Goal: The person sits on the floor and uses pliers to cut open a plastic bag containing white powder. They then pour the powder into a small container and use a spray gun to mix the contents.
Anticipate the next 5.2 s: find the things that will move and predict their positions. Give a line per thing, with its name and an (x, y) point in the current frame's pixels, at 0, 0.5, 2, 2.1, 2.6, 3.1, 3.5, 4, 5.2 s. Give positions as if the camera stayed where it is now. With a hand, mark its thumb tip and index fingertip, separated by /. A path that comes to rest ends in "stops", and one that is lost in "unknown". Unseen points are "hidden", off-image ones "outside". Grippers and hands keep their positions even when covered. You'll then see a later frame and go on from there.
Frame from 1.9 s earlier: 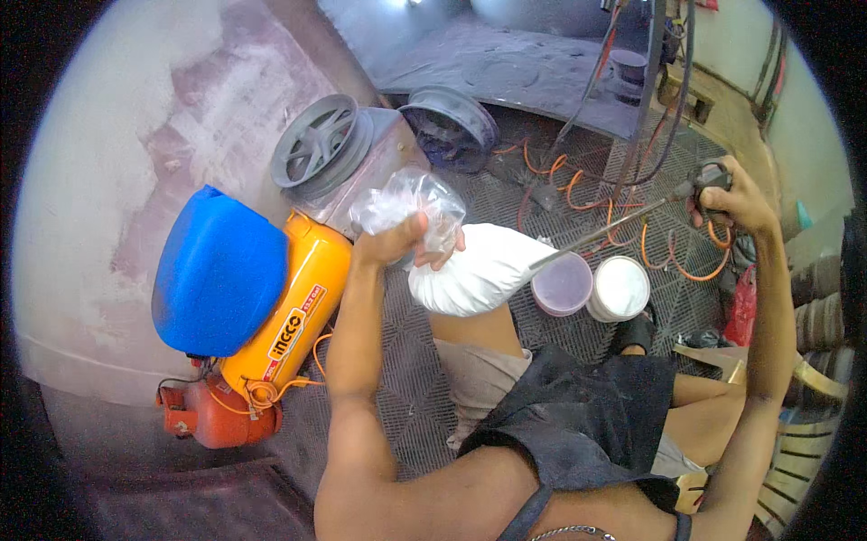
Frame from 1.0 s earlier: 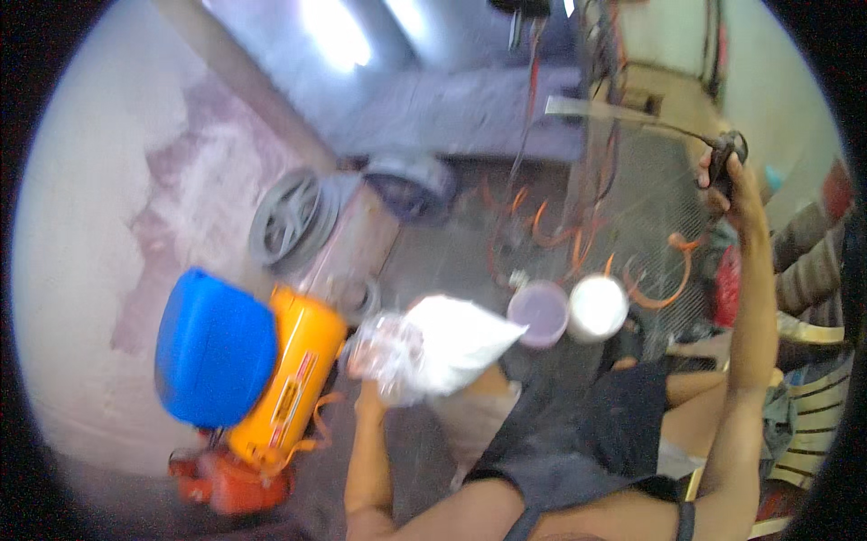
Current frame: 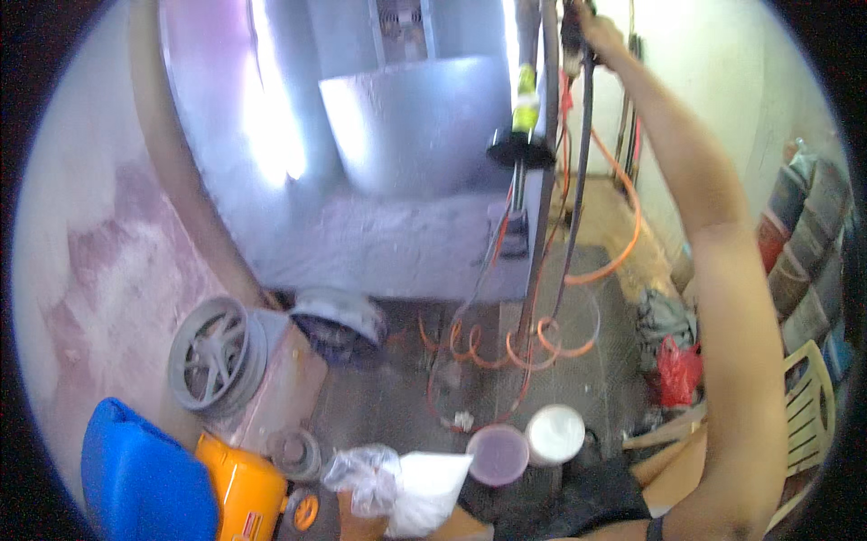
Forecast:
plastic bag of white powder: (417, 490) (375, 477) (683, 419) (702, 414) (745, 429) hidden hidden hidden hidden
white plastic tub: (554, 437) (554, 437) (554, 437) (554, 437) (547, 421) (537, 466) (527, 491) (526, 497) (533, 479)
clear round tub lid: (555, 431) (555, 431) (555, 431) (555, 431) (552, 415) (540, 465) (530, 490) (530, 495) (510, 407)
left hand: (383, 478)/(370, 466) (308, 465)/(323, 476) (434, 497)/(424, 491) (506, 465)/(504, 462) (536, 433)/(531, 437) (517, 451)/(517, 441) (544, 465)/(548, 462) (547, 472)/(551, 466) (495, 419)/(497, 417)
right hand: outside/(574, 19) (572, 367)/(552, 345) (691, 442)/(686, 412) (722, 435)/(709, 407) (775, 451)/(767, 411) unknown

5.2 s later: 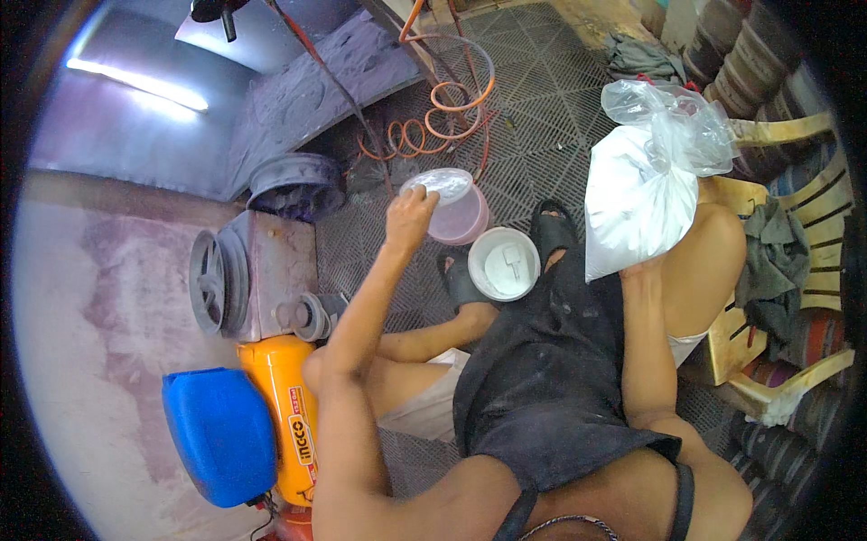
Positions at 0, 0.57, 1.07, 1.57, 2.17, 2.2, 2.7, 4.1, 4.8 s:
plastic bag of white powder: hidden hidden hidden hidden (629, 197) (629, 197) (625, 195) (560, 248) (307, 320)
clear round tub lid: (438, 187) (448, 204) stops
small clear plastic scoop: (512, 260) (513, 261) (511, 263) (505, 253) (494, 256) (495, 255) (465, 214) hidden hidden
left hand: (430, 205)/(431, 202) (511, 275)/(508, 275) (512, 277)/(507, 277) (493, 266)/(492, 265) (488, 281)/(483, 282) (489, 281)/(483, 282) (451, 232)/(450, 237) (527, 215)/(518, 201) (287, 312)/(273, 298)

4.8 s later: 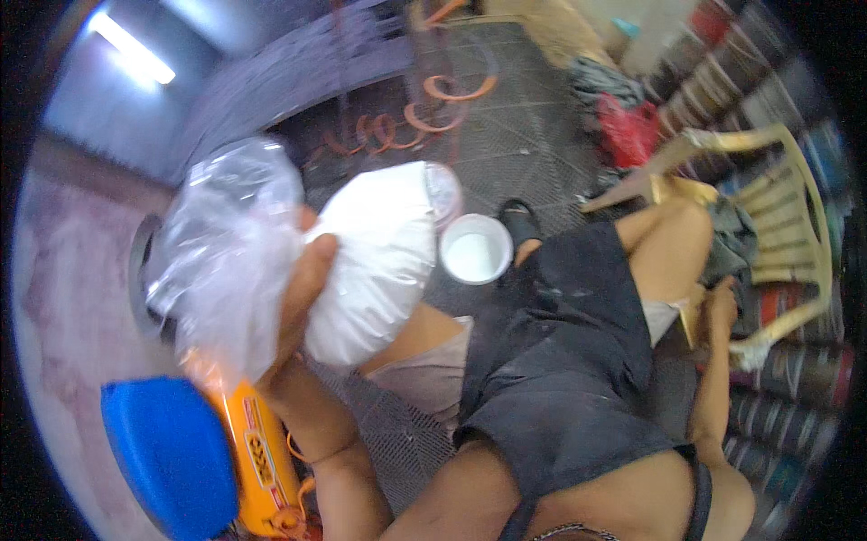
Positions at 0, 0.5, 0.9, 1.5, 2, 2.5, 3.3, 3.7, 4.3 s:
plastic bag of white powder: (345, 264) (342, 290) (344, 280) (337, 294) (353, 311) (363, 315) (352, 314) (370, 346) (381, 343)
red-handled long-nose pliers: hidden hidden (755, 278) (707, 242) (667, 213) (664, 207) (489, 252) (471, 273) (434, 285)
left hand: (320, 251)/(302, 232) (310, 304)/(301, 287) (306, 290)/(299, 272) (292, 298)/(284, 280) (359, 352)/(351, 336) (398, 361)/(388, 342) (328, 348)/(309, 332) (304, 328)/(290, 302) (332, 317)/(309, 298)
right hand: (713, 288)/(728, 284) (756, 262)/(762, 259) (781, 295)/(775, 292) (733, 255)/(720, 261) (684, 227)/(677, 235) (670, 229)/(671, 220) (515, 267)/(518, 261) (511, 295)/(519, 268) (504, 256)/(510, 244)

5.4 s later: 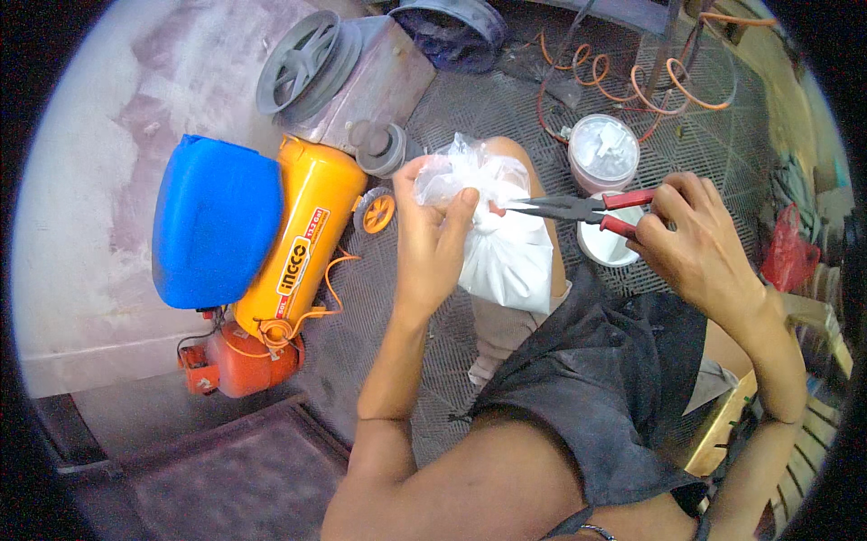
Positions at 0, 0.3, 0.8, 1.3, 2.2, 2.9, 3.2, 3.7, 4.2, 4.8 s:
plastic bag of white powder: (499, 241) (497, 242) (500, 243) (507, 242) (512, 242) (517, 243) (520, 258) (522, 259) (516, 255) (518, 252)
red-handled long-nose pliers: (585, 210) (579, 232) (574, 232) (574, 231) (582, 234) (580, 229) (574, 234) (568, 215) (567, 223) (577, 235)
left hand: (472, 193)/(443, 161) (448, 196)/(410, 162) (451, 188)/(419, 168) (457, 186)/(424, 170) (467, 202)/(434, 187) (459, 258)/(424, 231) (479, 258)/(488, 249) (464, 259)/(483, 237) (460, 265)/(480, 241) (470, 261)/(482, 243)
right hand: (648, 240)/(654, 234) (645, 261)/(656, 257) (636, 264)/(649, 262) (634, 264)/(647, 260) (622, 266)/(625, 202) (628, 245)/(630, 209) (610, 241)/(623, 206) (601, 219)/(600, 183) (599, 234)/(596, 196) (609, 262)/(615, 232)

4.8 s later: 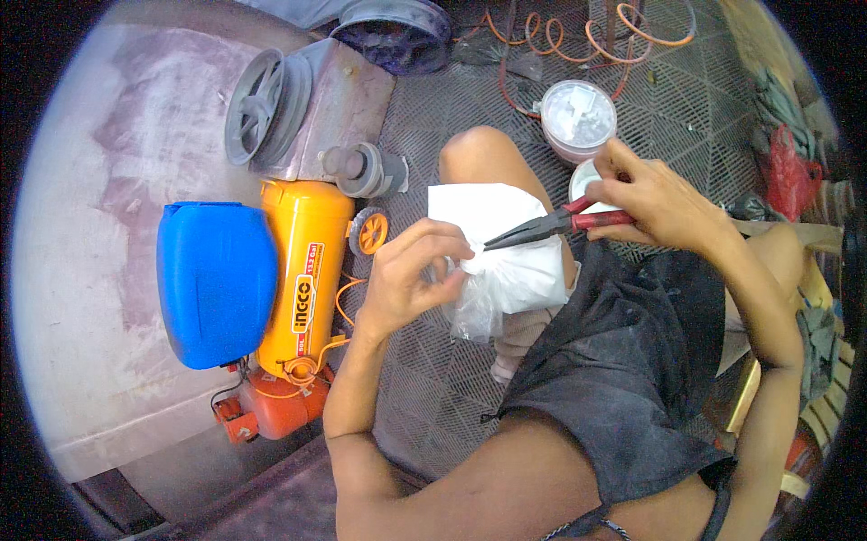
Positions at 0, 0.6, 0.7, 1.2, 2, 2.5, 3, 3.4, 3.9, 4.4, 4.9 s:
plastic bag of white powder: (501, 254) (501, 255) (502, 256) (504, 254) (505, 260) (507, 253) (508, 250) (500, 240) (502, 247) (492, 255) (481, 269)
red-handled long-nose pliers: (561, 220) (564, 212) (563, 211) (542, 220) (560, 233) (573, 230) (570, 226) (569, 252) (580, 239) (683, 173) (762, 170)
left hand: (457, 273)/(463, 253) (454, 272)/(468, 260) (454, 270)/(471, 259) (453, 272)/(472, 260) (462, 286)/(476, 261) (473, 285)/(475, 257) (481, 291)/(474, 258) (483, 273)/(471, 262) (473, 273)/(474, 251) (454, 293)/(450, 278) (442, 315)/(407, 285)
right hand: (600, 241)/(601, 207) (627, 210)/(640, 191) (628, 209)/(639, 191) (615, 217)/(610, 200) (627, 228)/(640, 218) (625, 232)/(632, 218) (616, 236)/(619, 215) (603, 277)/(617, 263) (615, 257)/(635, 245) (690, 206)/(708, 200) (771, 179)/(754, 188)

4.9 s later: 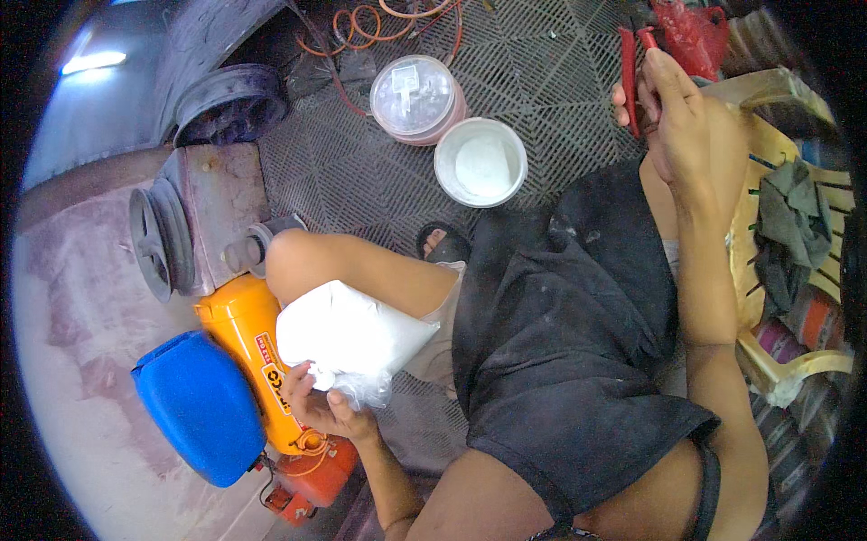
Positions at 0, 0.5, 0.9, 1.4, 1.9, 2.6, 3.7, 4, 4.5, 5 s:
plastic bag of white powder: (349, 338) (347, 336) (357, 333) (443, 235) (463, 239) (466, 240) (417, 237) (425, 243) (426, 257) (427, 256)
red-handled long-nose pliers: (637, 47) (656, 44) (655, 47) (657, 37) (643, 34) (640, 30) (639, 28) (635, 26) (635, 30) (633, 33)
left hand: (338, 394)/(303, 377) (369, 400)/(313, 340) (329, 356)/(312, 342) (408, 237)/(407, 216) (435, 244)/(432, 227) (435, 245)/(434, 229) (366, 247)/(396, 221) (372, 249)/(402, 224) (382, 248)/(407, 222) (390, 245)/(411, 218)
right hand: (655, 54)/(637, 76) (674, 58)/(651, 77) (675, 62)/(658, 83) (677, 52)/(663, 76) (661, 42)/(648, 68) (658, 39)/(646, 65) (655, 36)/(644, 60) (652, 34)/(639, 58) (651, 41)/(627, 51) (650, 44)/(629, 60)

